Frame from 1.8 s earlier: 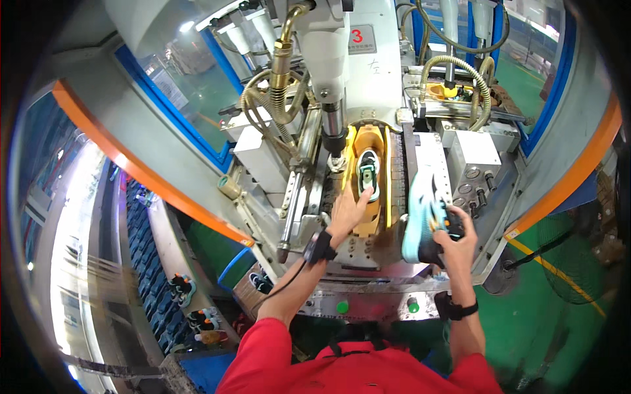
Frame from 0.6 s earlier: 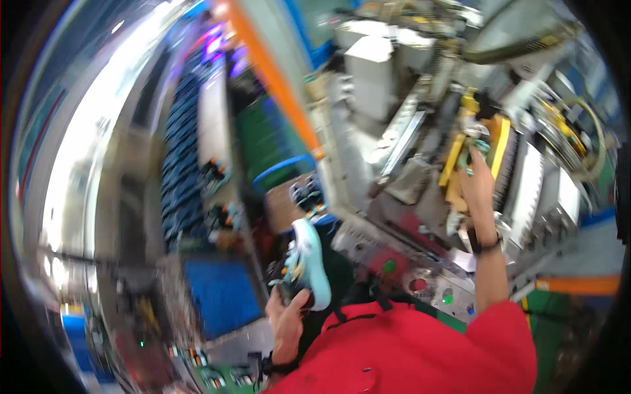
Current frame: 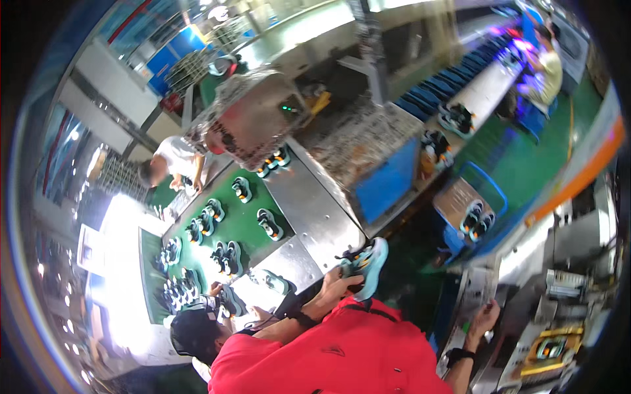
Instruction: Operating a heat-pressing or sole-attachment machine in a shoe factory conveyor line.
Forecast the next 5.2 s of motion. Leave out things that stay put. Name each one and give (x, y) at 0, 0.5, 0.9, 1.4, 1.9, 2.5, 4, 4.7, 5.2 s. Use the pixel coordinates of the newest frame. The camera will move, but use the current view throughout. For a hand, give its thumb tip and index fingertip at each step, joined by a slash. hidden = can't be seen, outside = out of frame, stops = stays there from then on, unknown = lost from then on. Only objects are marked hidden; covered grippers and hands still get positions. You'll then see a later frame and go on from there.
black and turquoise sneaker: (363, 268) (285, 223) (272, 224) (264, 226) stops
black and turquoise sneaker: hidden (216, 76) (215, 81) (221, 53) (436, 205) (504, 392) (558, 338) (552, 350) hidden
black and turquoise sneaker: hidden hidden hidden hidden hidden hidden (484, 259) (361, 265) (288, 227)
left hand: (362, 277)/(359, 271) (290, 229)/(283, 229) (284, 235)/(270, 235) (284, 216)/(282, 213) (394, 189)/(431, 206) (513, 378)/(521, 365) (460, 266)/(462, 253) (357, 271)/(357, 269) (291, 230)/(279, 231)
right hand: (487, 304)/(491, 298) (340, 42)/(320, 34) (235, 61)/(221, 69) (225, 19)/(233, 10) (469, 160)/(468, 163) outside (557, 336)/(565, 340) (488, 299)/(491, 296) (446, 115)/(451, 116)

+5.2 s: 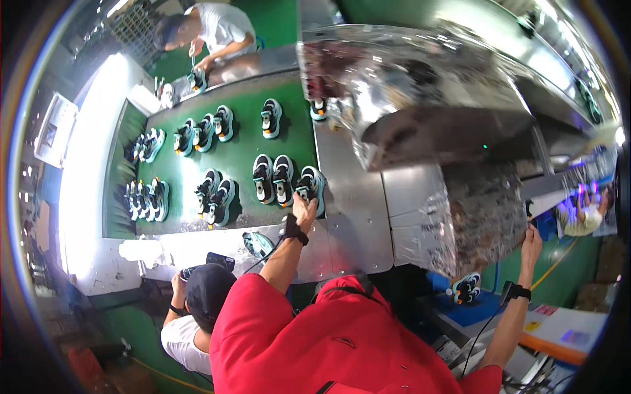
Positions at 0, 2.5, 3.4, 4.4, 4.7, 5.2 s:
black and turquoise sneaker: (310, 190) (269, 182) stops
pair of turquoise-soled sneakers on lasts: (466, 289) (466, 289) (466, 289) (454, 291) (453, 285) (448, 294)
right hand: (533, 228)/(533, 228) (499, 220)/(504, 218) (497, 212)/(497, 212) (435, 301)/(442, 294) (440, 293)/(445, 290) (443, 299)/(443, 298)

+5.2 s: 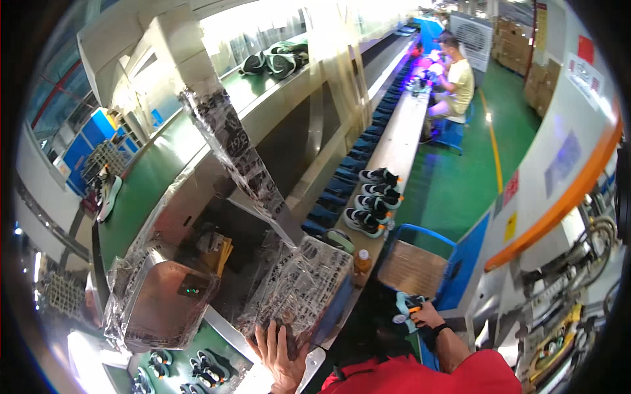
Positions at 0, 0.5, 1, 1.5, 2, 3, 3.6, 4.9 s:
pair of turquoise-soled sneakers on lasts: (411, 309) (419, 310) (436, 320) (455, 320) (461, 324) (454, 325) (432, 339) outside
left hand: (305, 349)/(282, 328) (301, 345)/(290, 329) (297, 349)/(289, 334) (411, 349)/(417, 336) (463, 348)/(471, 337) (447, 348)/(456, 335) (442, 365)/(446, 358) outside
right hand: (412, 317)/(413, 314) (418, 318)/(420, 313) (436, 329)/(437, 325) (454, 339)/(453, 333) (459, 346)/(460, 339) (450, 346)/(451, 343) (427, 357)/(430, 351) outside

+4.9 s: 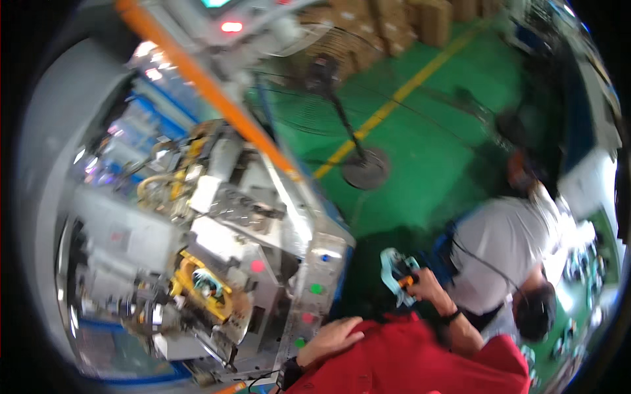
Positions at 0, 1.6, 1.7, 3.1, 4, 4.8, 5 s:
pair of turquoise-soled sneakers on lasts: (400, 275) (502, 149) (502, 142) (499, 40) (490, 15) (497, 13) (500, 12)
left hand: (362, 335)/(360, 318) (498, 121)/(502, 121) (496, 116)/(499, 116) (468, 39)/(470, 42) (473, 17)/(475, 19) (485, 7)/(487, 8) (486, 6)/(487, 7)
right hand: (409, 289)/(408, 284) (499, 156)/(498, 156) (500, 150)/(499, 150) (498, 41)/(498, 43) (491, 16)/(491, 17) (498, 13)/(498, 14) (500, 12)/(501, 13)

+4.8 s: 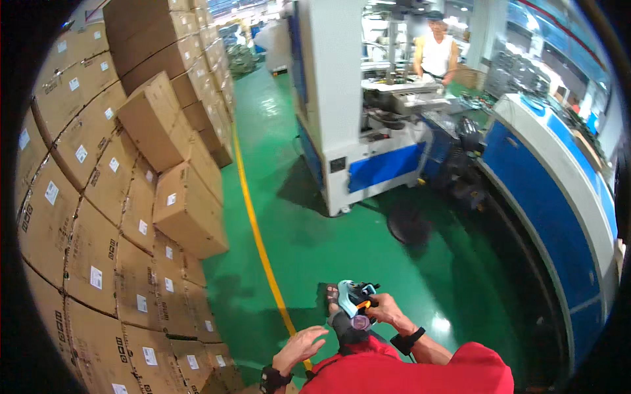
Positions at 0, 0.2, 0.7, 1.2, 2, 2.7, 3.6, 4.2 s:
pair of turquoise-soled sneakers on lasts: (357, 299) (335, 246) (286, 169) (267, 130) (283, 80) (325, 68) (337, 23) (347, 45)
left hand: (323, 342)/(324, 331) (297, 301)/(298, 292) (254, 227)/(255, 228) (237, 147)/(239, 147) (251, 103)/(253, 105) (290, 74)/(292, 76) (307, 63)/(309, 64) (316, 67)/(316, 70)
right hand: (367, 309)/(364, 305) (343, 258)/(342, 254) (293, 173)/(292, 172) (270, 132)/(271, 133) (283, 82)/(284, 82) (325, 69)/(325, 69) (339, 24)/(339, 24) (348, 42)/(349, 41)

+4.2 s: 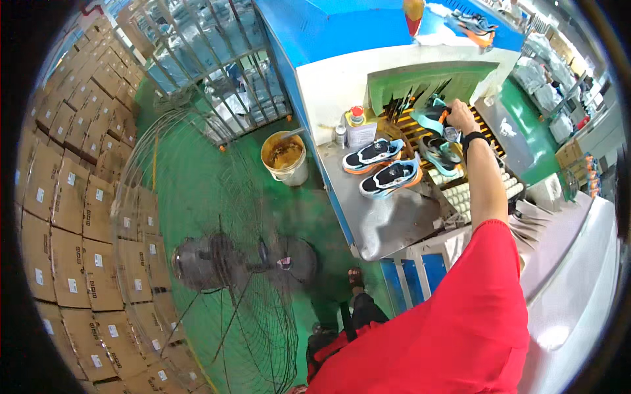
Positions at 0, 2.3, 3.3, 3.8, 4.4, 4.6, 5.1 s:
left hand: (297, 379)/(301, 375) outside outside outside unknown

